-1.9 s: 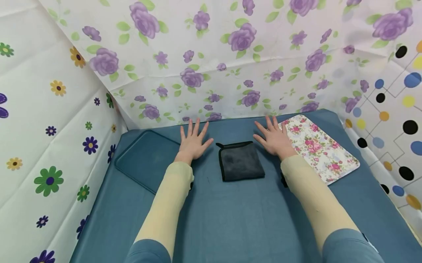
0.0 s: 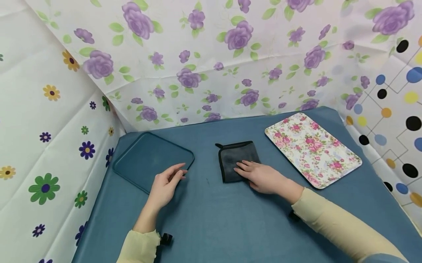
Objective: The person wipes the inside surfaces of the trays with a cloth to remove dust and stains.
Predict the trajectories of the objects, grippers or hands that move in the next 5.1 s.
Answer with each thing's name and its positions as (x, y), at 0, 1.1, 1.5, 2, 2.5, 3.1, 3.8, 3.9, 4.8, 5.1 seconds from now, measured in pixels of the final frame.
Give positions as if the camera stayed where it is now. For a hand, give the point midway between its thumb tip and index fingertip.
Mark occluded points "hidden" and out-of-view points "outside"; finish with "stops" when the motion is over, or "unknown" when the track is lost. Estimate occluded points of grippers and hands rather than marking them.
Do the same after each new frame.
folded dark gray cloth: (239, 161) (241, 160) (240, 157) (243, 144) (257, 142) (269, 141) (276, 140) (277, 141) (279, 140) (283, 138)
left hand: (183, 166) (181, 166) (177, 166) (161, 166) (143, 180) (138, 190) (140, 186) (140, 187) (130, 172) (132, 167)
right hand: (238, 174) (236, 160) (240, 158) (246, 146) (256, 143) (267, 142) (275, 139) (275, 139) (280, 136) (284, 134)

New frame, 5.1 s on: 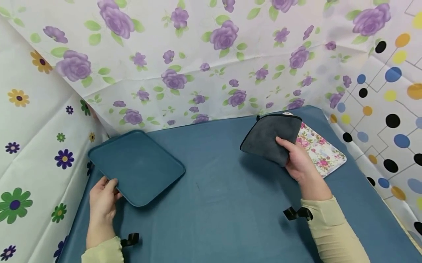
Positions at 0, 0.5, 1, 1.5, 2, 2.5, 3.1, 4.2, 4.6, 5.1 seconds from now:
folded dark gray cloth: (272, 138) (284, 133) (275, 130) (263, 121) (232, 116) (219, 125) (219, 128) (221, 130) (222, 129) (231, 126)
teal plastic tray: (136, 166) (163, 157) (195, 150) (217, 153) (224, 153) (224, 150) (229, 152) stops
left hand: (116, 174) (138, 160) (169, 151) (190, 149) (196, 149) (196, 148) (200, 150) stops
right hand: (272, 135) (285, 128) (274, 126) (256, 119) (227, 122) (217, 135) (219, 137) (219, 137) (222, 136) (230, 133)

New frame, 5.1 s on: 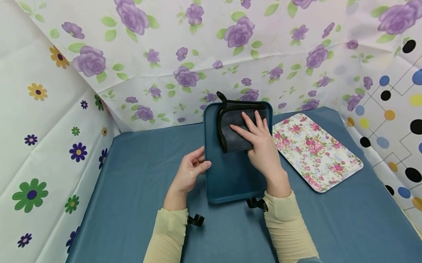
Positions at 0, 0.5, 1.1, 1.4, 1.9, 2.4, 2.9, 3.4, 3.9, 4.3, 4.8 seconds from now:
folded dark gray cloth: (243, 126) (248, 125) (249, 125) (247, 125) (246, 126) (245, 127) (238, 129) (233, 131) (230, 133) (229, 133) (233, 131)

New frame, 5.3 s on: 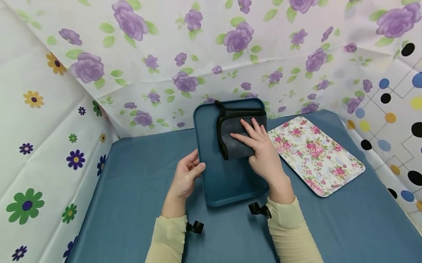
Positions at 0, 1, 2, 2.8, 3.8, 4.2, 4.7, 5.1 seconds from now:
folded dark gray cloth: (242, 134) (235, 135) (221, 141) (222, 141) (234, 136) (235, 136) (232, 137) (224, 141)
teal plastic tray: (232, 151) (231, 151) (230, 150) (230, 150) (224, 147) stops
left hand: (204, 154) (204, 153) (202, 152) (202, 152) (196, 152) stops
right hand: (243, 141) (234, 143) (222, 150) (223, 150) (235, 144) (235, 145) (232, 147) (224, 150)

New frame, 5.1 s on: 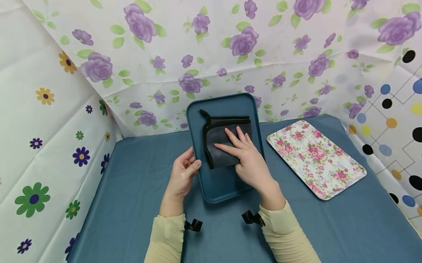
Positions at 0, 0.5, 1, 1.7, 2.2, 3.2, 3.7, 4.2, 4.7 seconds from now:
folded dark gray cloth: (228, 142) (220, 146) (219, 147) (219, 147) (223, 145) (231, 143) (233, 142) (226, 145) (218, 150)
right hand: (228, 150) (220, 155) (219, 156) (220, 155) (226, 154) (233, 150) (235, 149) (227, 153) (219, 158)

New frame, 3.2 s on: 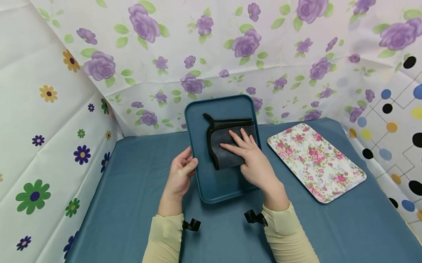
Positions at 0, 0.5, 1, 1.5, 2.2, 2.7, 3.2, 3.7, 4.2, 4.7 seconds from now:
folded dark gray cloth: (232, 144) (234, 143) (227, 146) (218, 151) (216, 152) (220, 151) (232, 148) (234, 147) (226, 151) (217, 157)
right hand: (234, 151) (235, 150) (228, 154) (219, 159) (218, 160) (224, 159) (236, 155) (235, 155) (227, 158) (218, 163)

